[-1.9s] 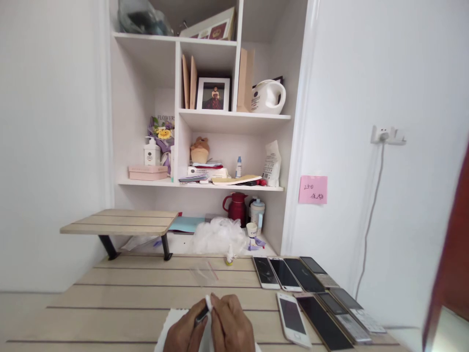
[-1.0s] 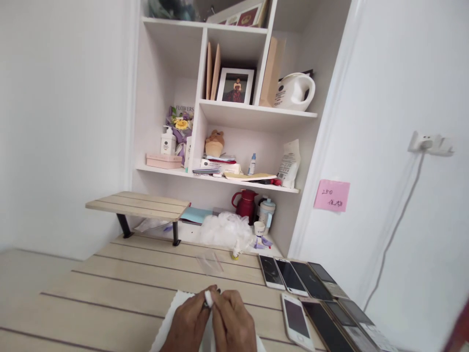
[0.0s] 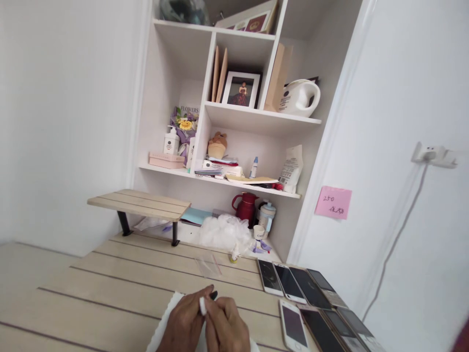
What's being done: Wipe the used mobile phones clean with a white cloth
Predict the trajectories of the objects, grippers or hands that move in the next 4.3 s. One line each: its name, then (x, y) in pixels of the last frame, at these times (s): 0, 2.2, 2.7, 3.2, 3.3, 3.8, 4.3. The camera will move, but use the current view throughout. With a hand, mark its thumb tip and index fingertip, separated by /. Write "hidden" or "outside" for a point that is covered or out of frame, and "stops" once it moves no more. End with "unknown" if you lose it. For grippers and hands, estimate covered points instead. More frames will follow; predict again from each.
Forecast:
black keypad phone: (208, 301) (181, 301) (185, 302) (197, 292) (198, 291) (195, 306) (197, 307)
white cleaning cloth: (203, 332) hidden hidden (203, 324) (202, 324) (212, 330) (217, 332)
left hand: (207, 309)/(214, 291) (177, 274)/(180, 278) (186, 271)/(192, 272) (197, 272)/(209, 286) (197, 276)/(208, 295) (196, 289)/(205, 300) (201, 287)/(206, 307)

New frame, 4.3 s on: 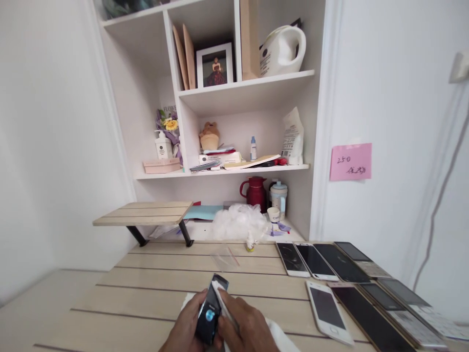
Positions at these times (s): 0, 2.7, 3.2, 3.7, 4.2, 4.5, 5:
black keypad phone: (211, 309) (213, 304) (211, 299) (212, 300) (210, 302) stops
white cleaning cloth: (238, 330) (233, 327) (237, 323) (242, 318) (230, 327) stops
left hand: (213, 287)/(221, 308) (210, 287)/(212, 311) (207, 286)/(210, 312) (206, 285)/(213, 310) (206, 286)/(215, 312) (204, 284)/(213, 315) (206, 285)/(214, 310)
right hand: (226, 320)/(218, 293) (220, 324)/(213, 307) unknown

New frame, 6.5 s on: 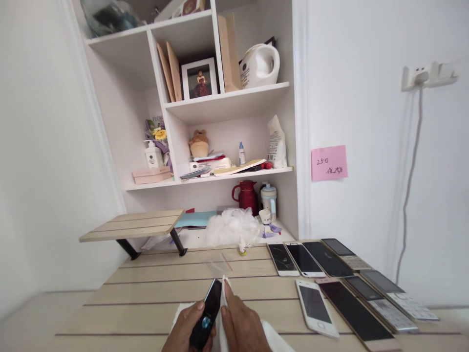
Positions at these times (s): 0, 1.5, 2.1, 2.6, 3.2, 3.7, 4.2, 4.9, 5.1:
white cleaning cloth: (221, 330) (220, 339) (234, 340) outside outside outside (231, 339) outside outside
left hand: (208, 304)/(212, 325) (204, 298)/(209, 324) (204, 299)/(212, 337) (203, 300)/(212, 327) (201, 302)/(207, 321) (202, 302)/(210, 323) (201, 302)/(207, 320) (203, 301)/(213, 326) (203, 301)/(212, 325)
right hand: (226, 310)/(226, 281) (224, 317)/(216, 310) (213, 328)/(204, 324) (213, 333)/(203, 325) (211, 341)/(200, 333) (218, 329)/(207, 323) (211, 345)/(203, 345) (223, 322)/(217, 324) (217, 333)/(212, 334)

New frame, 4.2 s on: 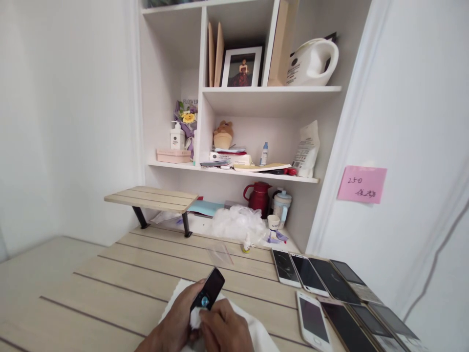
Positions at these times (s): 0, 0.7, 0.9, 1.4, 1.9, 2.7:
black keypad phone: (207, 297) (207, 299) (207, 299) (206, 302) (206, 302) (206, 309)
white cleaning cloth: (227, 321) (218, 334) (218, 332) (219, 333) (221, 330) (222, 328)
left hand: (205, 281)/(208, 297) (207, 280)/(212, 305) (206, 280)/(211, 303) (208, 282)/(212, 307) (207, 283)/(212, 303) (204, 280)/(214, 314)
right hand: (208, 320)/(200, 317) (222, 304)/(216, 304) (215, 312)/(209, 311) (225, 299)/(222, 298) (229, 293)/(227, 294) (227, 295)/(220, 292)

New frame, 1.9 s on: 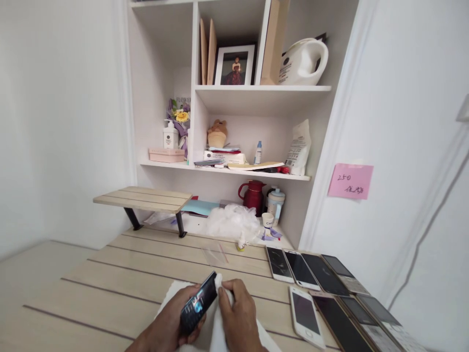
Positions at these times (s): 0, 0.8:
left hand: (200, 283)/(206, 303) (198, 280)/(208, 315)

